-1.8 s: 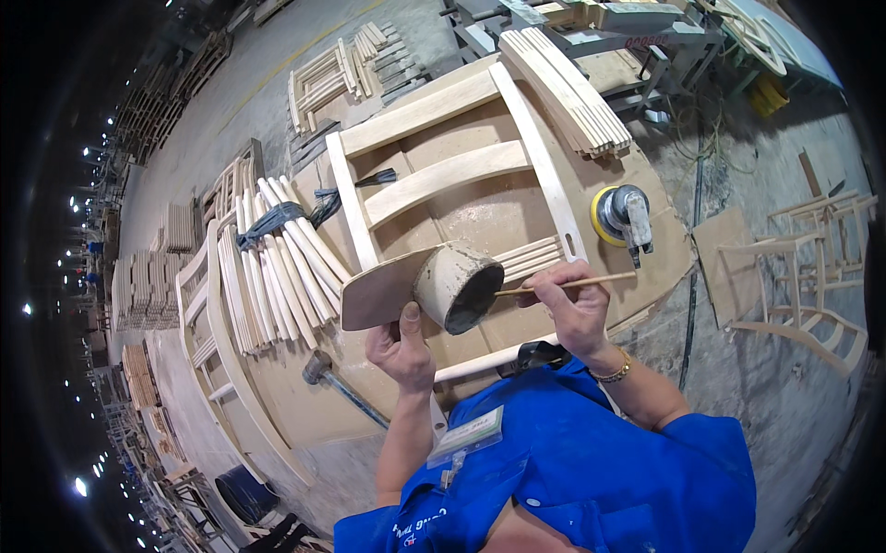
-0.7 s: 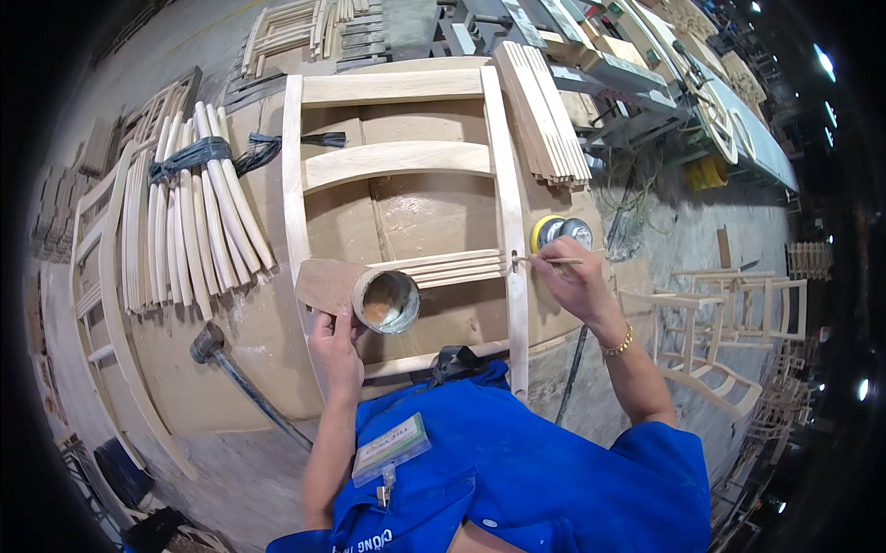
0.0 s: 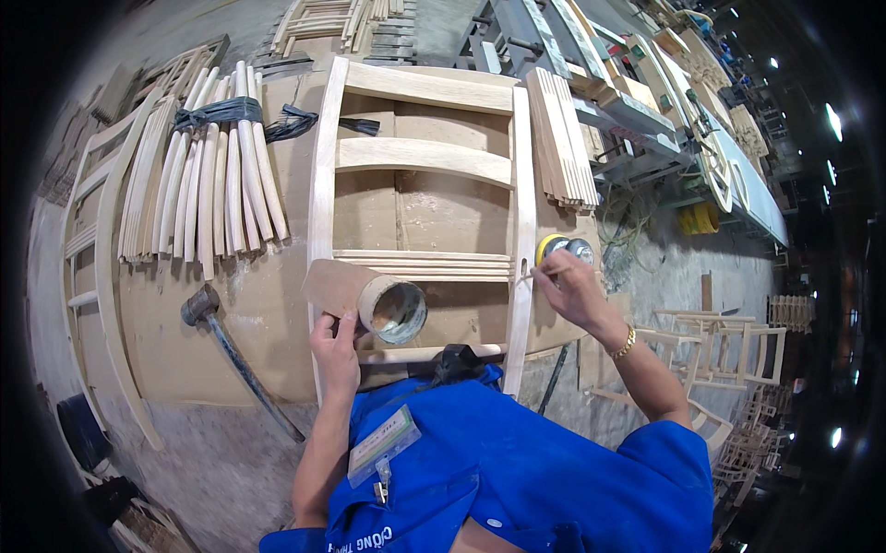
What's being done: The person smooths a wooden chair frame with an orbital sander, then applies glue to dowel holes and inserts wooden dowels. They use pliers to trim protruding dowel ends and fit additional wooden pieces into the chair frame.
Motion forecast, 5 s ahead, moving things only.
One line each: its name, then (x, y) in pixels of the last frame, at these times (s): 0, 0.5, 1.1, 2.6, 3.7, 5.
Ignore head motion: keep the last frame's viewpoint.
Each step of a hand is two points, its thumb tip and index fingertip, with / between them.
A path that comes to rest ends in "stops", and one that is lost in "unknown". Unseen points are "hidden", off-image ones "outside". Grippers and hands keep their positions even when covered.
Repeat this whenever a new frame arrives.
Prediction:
glue cup with flat wooden base: (390, 308) (379, 358) (339, 403) (301, 472) (280, 445) (318, 444)
thin wooden glue stick: (545, 274) (540, 277) (551, 247) (363, 478) (346, 416) (400, 463)
left hand: (349, 312)/(356, 308) (339, 366)/(343, 358) (306, 413)/(312, 409) (272, 488)/(264, 472) (264, 466)/(264, 454) (286, 458)/(290, 447)
right hand: (535, 269)/(545, 270) (533, 279)/(544, 277) (539, 256)/(550, 257) (353, 477)/(361, 474) (338, 419)/(342, 420) (387, 460)/(392, 457)

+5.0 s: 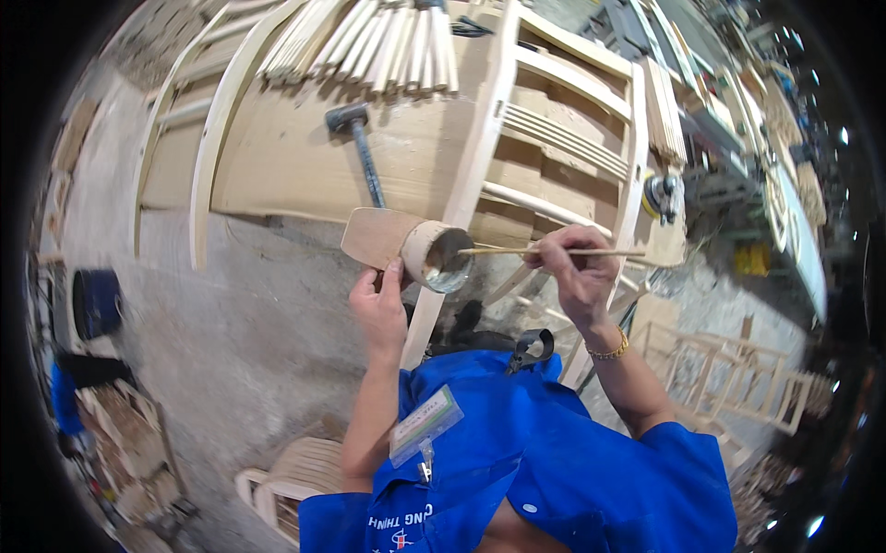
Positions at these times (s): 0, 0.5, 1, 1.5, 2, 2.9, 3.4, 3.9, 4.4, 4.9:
glue cup with flat wooden base: (436, 256) (558, 262) (537, 269) (490, 287) (489, 278) (602, 279) (637, 277) (619, 272) (555, 264) (547, 269)
thin wooden glue stick: (551, 252) (612, 293) (681, 301) (644, 295) (646, 298) (664, 328) (662, 346) (644, 325) (651, 303) (648, 302)
left hand: (391, 262)/(398, 257) (490, 261)/(487, 253) (487, 256)/(489, 251) (444, 278)/(449, 274) (443, 269)/(445, 267) (555, 259)/(551, 250) (590, 261)/(581, 254) (570, 260)/(564, 252) (508, 253)/(507, 250) (501, 260)/(500, 258)
right hand: (540, 245)/(546, 243) (603, 290)/(607, 291) (659, 290)/(661, 293) (634, 288)/(639, 294) (634, 289)/(637, 297) (640, 321)/(647, 324) (632, 334)/(645, 341) (638, 327)/(638, 326) (636, 295)/(639, 300) (632, 291)/(635, 298)

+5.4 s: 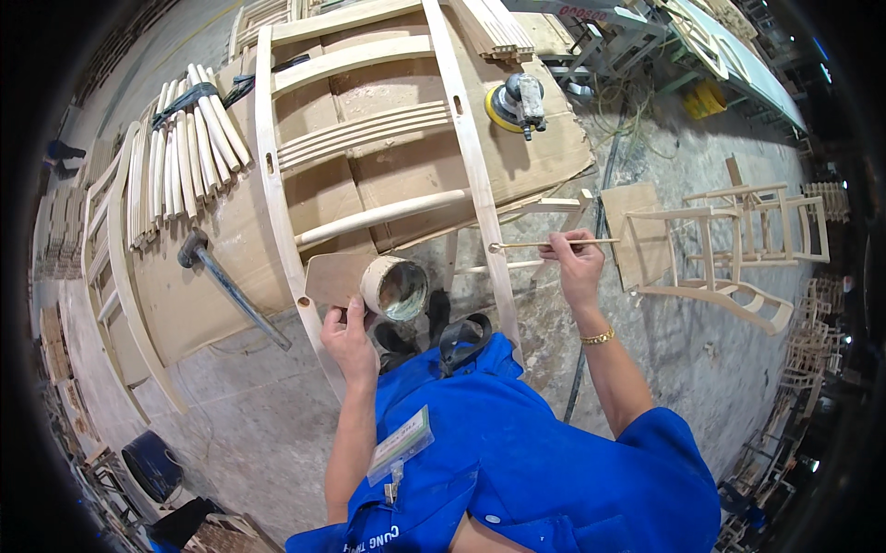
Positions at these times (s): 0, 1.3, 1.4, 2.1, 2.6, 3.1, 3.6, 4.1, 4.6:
glue cup with flat wooden base: (392, 288) (261, 505) (264, 505) (175, 381) (149, 294) stops
thin wooden glue stick: (556, 243) (304, 515) (275, 520) (215, 329) (194, 299) (171, 303) stops
grooved wooden chair rail: hidden hidden hidden hidden hidden (143, 180) (132, 214) (390, 279) (586, 222)
left hand: (355, 297)/(358, 292) (267, 470)/(272, 466) (267, 477)/(273, 474) (184, 359)/(190, 359) (165, 269)/(170, 273) (150, 215)/(140, 208) (139, 249)/(144, 237) (332, 389)/(337, 350) (342, 357)/(344, 329)
right hand: (552, 237)/(556, 241) (338, 486)/(330, 489) (302, 494)/(295, 497) (234, 297)/(233, 302) (216, 288)/(213, 290) (200, 320)/(204, 320) (263, 355)/(260, 350) (354, 332)/(406, 277) (572, 271)/(598, 236)

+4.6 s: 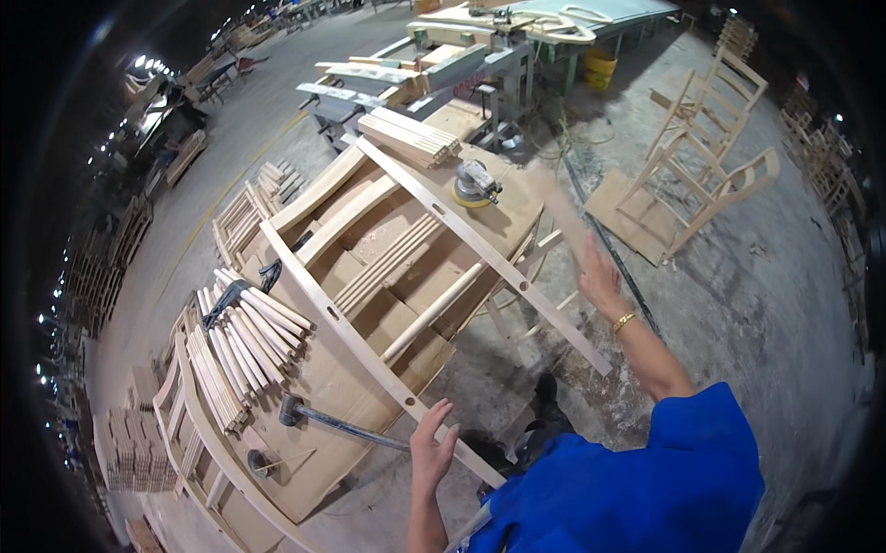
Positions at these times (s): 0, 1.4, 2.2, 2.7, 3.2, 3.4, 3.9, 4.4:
grooved wooden chair rail: (570, 228) (246, 348) (263, 325) (247, 302) (260, 326) stops
left hand: (459, 429)/(450, 406) (246, 328)/(231, 319) (263, 302)/(268, 294) (298, 286)/(293, 279) (414, 304)/(412, 302) (431, 297)/(428, 298) (434, 296)/(430, 298) (455, 222)/(441, 212)
right hand: (588, 269)/(586, 231) (544, 236)/(538, 235) (194, 324)/(191, 298) (212, 312)/(209, 282) (429, 179)/(427, 168) (434, 164)/(433, 144) (433, 163)/(437, 162) (479, 225)/(475, 206)

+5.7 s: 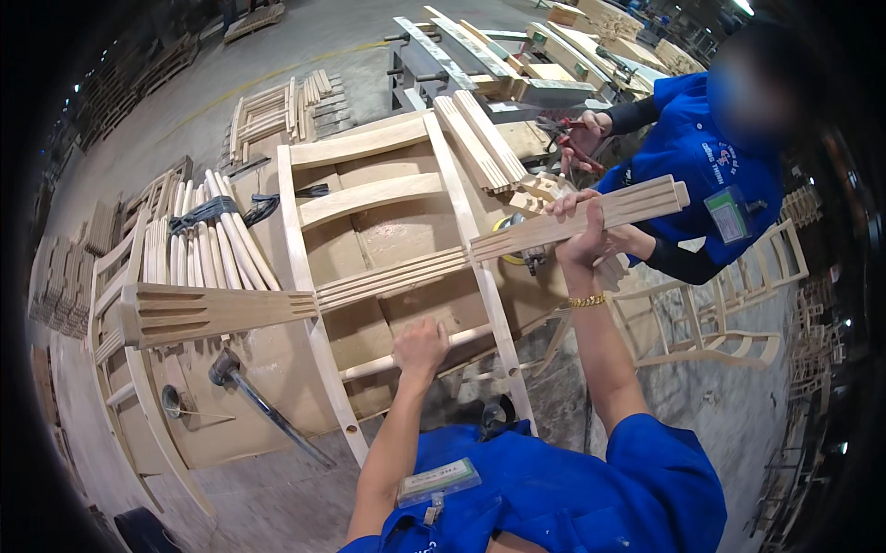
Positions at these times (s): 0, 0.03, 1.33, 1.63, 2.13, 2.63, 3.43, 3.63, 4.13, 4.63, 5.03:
grooved wooden chair rail: (579, 220) (577, 217) (508, 168) (509, 176) (512, 176) (519, 193) (524, 215) (535, 214) (537, 229) (538, 209) (528, 220)
left hand: (441, 325)/(431, 329) (441, 325)/(431, 329) (436, 323)/(422, 329) (437, 314)/(431, 313) (511, 225)/(490, 193) (526, 249)/(509, 227) (527, 248)/(515, 233) (520, 250)/(512, 237) (520, 256)/(513, 241) (526, 251)/(515, 230) (447, 290)/(421, 252)
right hand: (598, 202)/(584, 195) (593, 197)/(579, 192) (478, 178)/(492, 176) (481, 182)/(497, 181) (484, 185)/(489, 179) (619, 169)/(599, 164) (667, 185)/(670, 185) (668, 202)/(681, 187) (646, 212)/(661, 195) (681, 225)/(668, 174) (664, 170)/(639, 125)

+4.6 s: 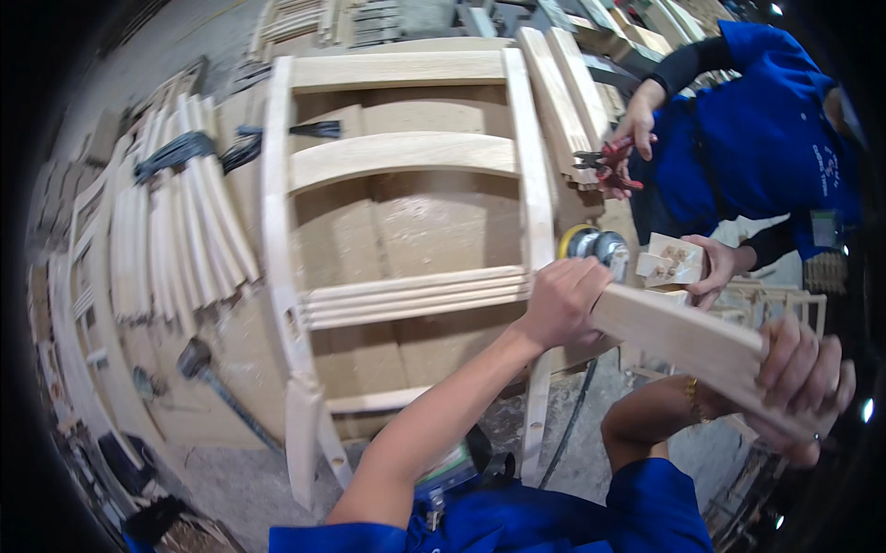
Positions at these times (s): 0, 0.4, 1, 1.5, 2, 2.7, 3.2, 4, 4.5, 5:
grooved wooden chair rail: (303, 440) (303, 440) (303, 440) (303, 440) (303, 440) (335, 452) (343, 501) outside (193, 450) (149, 313)
grooved wooden chair rail: (678, 339) (661, 344) (654, 308) (657, 274) stops
left hand: (604, 307)/(604, 282) (492, 359)/(470, 314) (274, 536)/(264, 531) (309, 522)/(306, 518) outside/(371, 552) (337, 452)/(328, 445) (376, 489)/(367, 485) outside/(215, 541) (227, 469)/(199, 448) (151, 337)/(148, 323)
right hand: (797, 469)/(829, 406) (819, 347)/(828, 269) (818, 274)/(796, 194) (614, 388)/(615, 364) (445, 489)/(442, 481) (468, 492)/(471, 487) (442, 494)/(446, 491) (474, 503)/(471, 490) (533, 478)/(536, 463) (544, 446)/(545, 431)

